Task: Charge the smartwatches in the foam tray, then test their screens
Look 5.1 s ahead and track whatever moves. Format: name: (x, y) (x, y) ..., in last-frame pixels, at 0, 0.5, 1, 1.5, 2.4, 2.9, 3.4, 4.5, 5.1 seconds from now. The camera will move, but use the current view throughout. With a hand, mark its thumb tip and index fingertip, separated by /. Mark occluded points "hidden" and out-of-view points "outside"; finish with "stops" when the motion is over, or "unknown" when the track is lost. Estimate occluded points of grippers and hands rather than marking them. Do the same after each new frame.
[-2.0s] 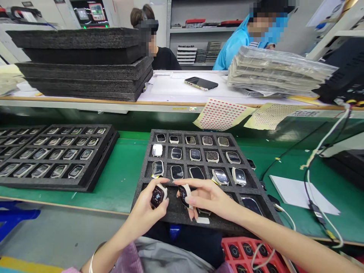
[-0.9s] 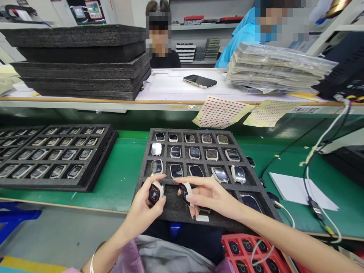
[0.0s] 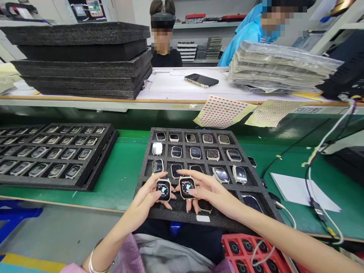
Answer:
silver square smartwatch: (163, 190) (164, 191) (158, 194) (157, 195) (156, 196) (156, 196) (159, 191) (157, 192) (157, 195)
silver square smartwatch: (187, 187) (188, 188) (184, 193) (184, 194) (186, 196) (185, 196) (183, 190) (182, 191) (184, 197)
left hand: (161, 188)/(167, 173) (162, 189)/(168, 174) (164, 198)/(168, 183) (163, 199)/(167, 183) (164, 198)/(167, 183) (163, 196)/(166, 183) (169, 196)/(166, 174) (167, 194)/(166, 180) (164, 198)/(166, 185)
right hand: (187, 190)/(177, 170) (188, 188)/(178, 171) (186, 197)/(174, 181) (185, 200)/(173, 180) (186, 201)/(173, 181) (187, 201)/(174, 182) (188, 195)/(174, 177) (187, 194)/(173, 178) (187, 199)/(173, 182)

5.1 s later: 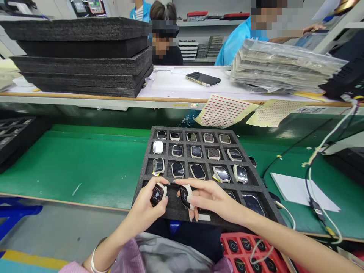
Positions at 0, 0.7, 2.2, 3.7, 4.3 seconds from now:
silver square smartwatch: (158, 194) (157, 195) (163, 189) (160, 194) (159, 195)
left hand: (165, 196)/(167, 184) (164, 196)/(168, 183) (163, 186)/(169, 172) (167, 198)/(170, 182) (166, 199)/(170, 185)

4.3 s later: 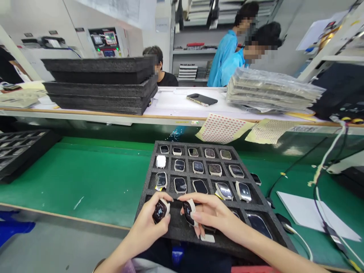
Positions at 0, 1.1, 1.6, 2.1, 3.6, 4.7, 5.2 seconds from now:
silver square smartwatch: (160, 211) (163, 211) hidden hidden (162, 208) (152, 211) (162, 211)
silver square smartwatch: (189, 212) (191, 211) (192, 216) (187, 210) (181, 212) (178, 217) (178, 217)
silver square smartwatch: hidden hidden hidden hidden (230, 218) (229, 224) (250, 222)
right hand: (191, 215)/(178, 198) (197, 229)/(182, 207) (201, 235)/(184, 208) (202, 224)/(183, 196) (182, 228)/(175, 199) (230, 224)/(224, 213) (246, 218)/(231, 204)

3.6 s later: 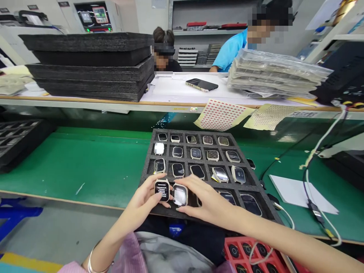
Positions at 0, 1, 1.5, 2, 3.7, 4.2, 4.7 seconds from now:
silver square smartwatch: (162, 190) (153, 194) (162, 194) (172, 194) hidden hidden (178, 192)
silver square smartwatch: (227, 198) (226, 203) (244, 199) (239, 200) (241, 215) (238, 213) (226, 202)
left hand: (164, 190)/(167, 174) (161, 205)/(156, 174) unknown
right hand: (181, 208)/(174, 183) (226, 203)/(221, 194) (243, 196)/(229, 185) (244, 200)/(225, 181) (252, 227)/(224, 193) (253, 226)/(223, 193) (239, 205)/(216, 185)

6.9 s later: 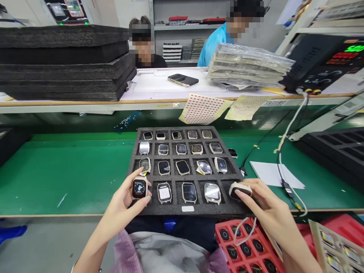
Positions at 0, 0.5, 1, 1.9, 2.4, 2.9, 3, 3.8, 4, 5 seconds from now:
silver square smartwatch: (139, 188) (158, 185) (155, 189) (154, 191) (153, 192) (152, 191) (152, 193) (165, 189) (166, 192) (163, 192)
silver square smartwatch: (241, 190) (209, 186) (210, 185) (209, 190) (208, 189) (209, 190) (207, 190) (193, 187) (194, 189) (238, 196)
left hand: (149, 194)/(144, 168) (166, 186)/(162, 168) (167, 189)/(162, 174) (165, 193)/(162, 179) (164, 192)/(161, 179) (163, 192)/(160, 179) (163, 192)/(160, 180) (162, 188)/(169, 172) (164, 189)/(170, 173) (166, 190)/(169, 175)
right hand: (237, 190)/(233, 185) (217, 185)/(207, 172) (218, 186)/(207, 169) (218, 192)/(204, 173) (219, 192)/(204, 173) (217, 192)/(204, 173) (218, 192)/(203, 174) (197, 185)/(188, 166) (197, 186)/(189, 169) (232, 196)/(230, 175)

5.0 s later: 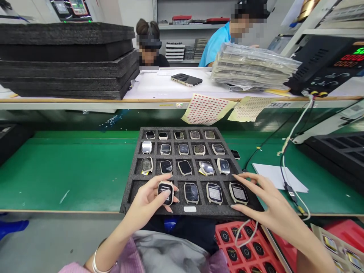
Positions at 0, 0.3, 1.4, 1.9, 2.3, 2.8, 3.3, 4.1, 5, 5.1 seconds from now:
silver square smartwatch: (166, 193) (166, 193) hidden hidden hidden (140, 187) (140, 187) (140, 187) hidden hidden
smartwatch with yellow tag: (147, 165) (147, 165) hidden hidden hidden (158, 146) (161, 151) (161, 155) stops
silver square smartwatch: (191, 193) (191, 193) (210, 200) (213, 195) (210, 175) (181, 145) (183, 153) (182, 159) (188, 162) (188, 163)
right hand: (235, 199)/(233, 177) (217, 202)/(207, 193) (205, 202)/(205, 197) (232, 208)/(203, 178) (220, 188)/(199, 162) (182, 145)/(175, 135) (184, 152)/(176, 140) (183, 157)/(175, 146) (190, 162)/(179, 153) (190, 162)/(179, 153)

